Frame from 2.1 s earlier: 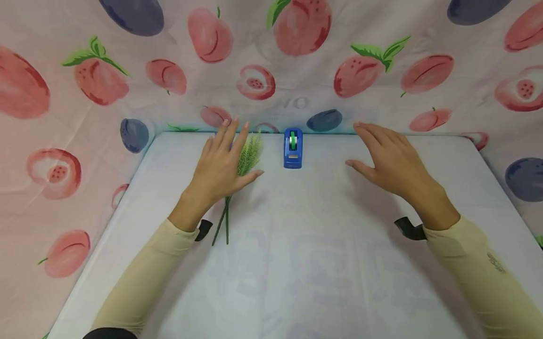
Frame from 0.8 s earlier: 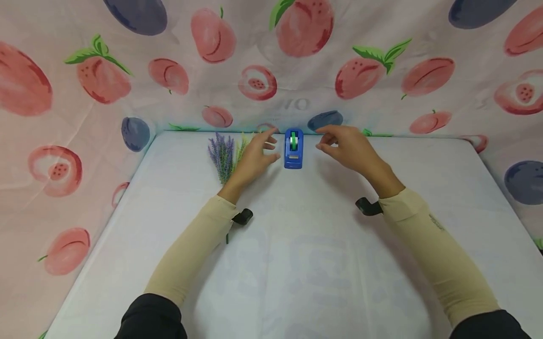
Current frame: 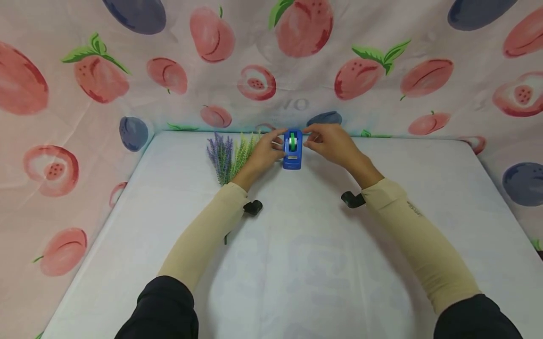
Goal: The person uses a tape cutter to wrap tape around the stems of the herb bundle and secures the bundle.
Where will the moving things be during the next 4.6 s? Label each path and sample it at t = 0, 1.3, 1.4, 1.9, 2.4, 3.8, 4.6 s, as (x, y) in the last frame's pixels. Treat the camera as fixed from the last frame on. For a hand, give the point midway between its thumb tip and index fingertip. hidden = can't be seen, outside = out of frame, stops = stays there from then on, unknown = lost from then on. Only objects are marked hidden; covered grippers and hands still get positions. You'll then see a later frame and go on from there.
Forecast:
right hand: (304, 140) (290, 144) (290, 143) (293, 138) (290, 139) (296, 144) (290, 145)

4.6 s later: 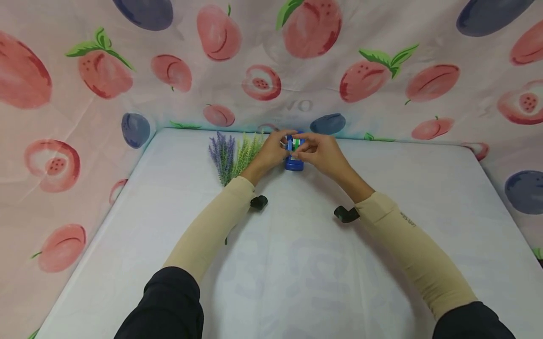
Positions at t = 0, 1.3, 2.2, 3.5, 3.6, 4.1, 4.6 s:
strip of clear tape: (294, 153) (295, 155) (295, 160) (295, 162) stops
right hand: (294, 146) (297, 157) (299, 160) (299, 172) (299, 172) (299, 173) (300, 176)

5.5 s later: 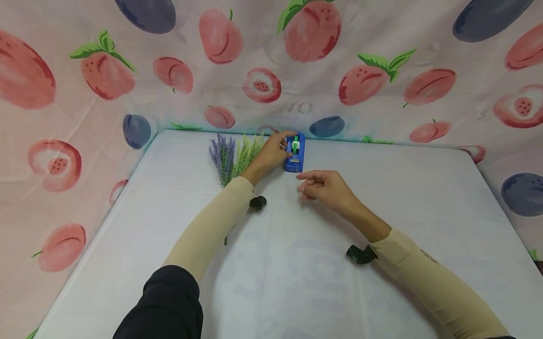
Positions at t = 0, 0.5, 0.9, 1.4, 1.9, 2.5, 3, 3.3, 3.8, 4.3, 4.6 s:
strip of clear tape: (297, 169) (296, 173) (295, 176) (295, 178) (294, 182) (295, 185) (295, 188) stops
left hand: (296, 144) (296, 144) (296, 144) (296, 144) (296, 144) (296, 144) (292, 143) (274, 143) (238, 163) (236, 196) (238, 202)
right hand: (299, 183) (298, 190) (296, 194) (296, 197) (296, 201) (299, 205) (295, 217) stops

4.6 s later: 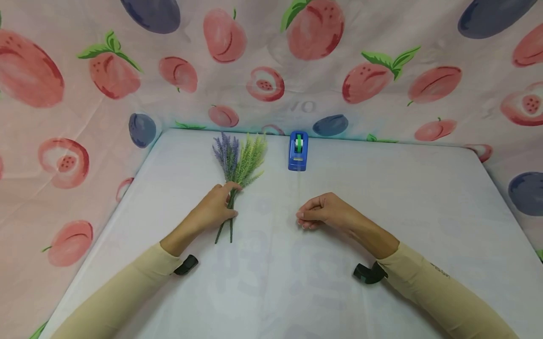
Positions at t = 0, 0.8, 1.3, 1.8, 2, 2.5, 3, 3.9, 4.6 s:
purple and green herb bundle: (236, 178) (240, 176) (249, 172) (281, 149) (298, 149) (318, 161) (334, 179) (339, 196) (339, 197)
left hand: (242, 200) (236, 197) (245, 207) (262, 189) (268, 182) (281, 177) (292, 192) (291, 202) (290, 202)

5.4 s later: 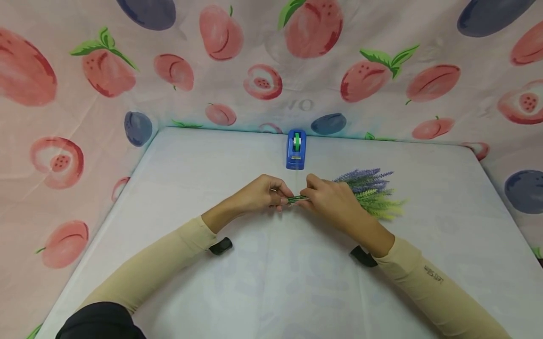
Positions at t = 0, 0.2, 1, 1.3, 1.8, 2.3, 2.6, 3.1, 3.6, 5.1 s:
purple and green herb bundle: (339, 198) (340, 198) (341, 198) (342, 199) (341, 197) (342, 196) (341, 194) (342, 192) (341, 186) (341, 186)
left hand: (289, 200) (288, 201) (289, 202) (291, 200) (290, 197) (290, 193) (289, 195) (287, 193) (286, 186) (285, 183)
right hand: (302, 201) (304, 203) (307, 201) (307, 200) (306, 198) (305, 197) (305, 194) (304, 190) (306, 187) (306, 181)

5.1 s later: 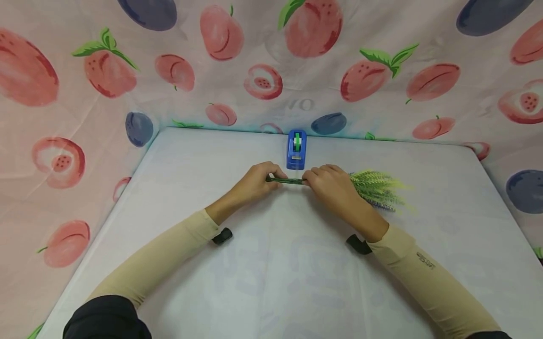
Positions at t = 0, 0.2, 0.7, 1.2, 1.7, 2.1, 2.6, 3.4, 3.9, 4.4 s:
purple and green herb bundle: (341, 186) (341, 185) (341, 183) (341, 180) (341, 178) (340, 175) stops
left hand: (285, 183) (286, 183) (287, 179) (286, 178) (286, 173) (286, 174) (286, 174) stops
right hand: (306, 181) (307, 182) (309, 179) (307, 179) (307, 175) (307, 176) (308, 176) (308, 170) stops

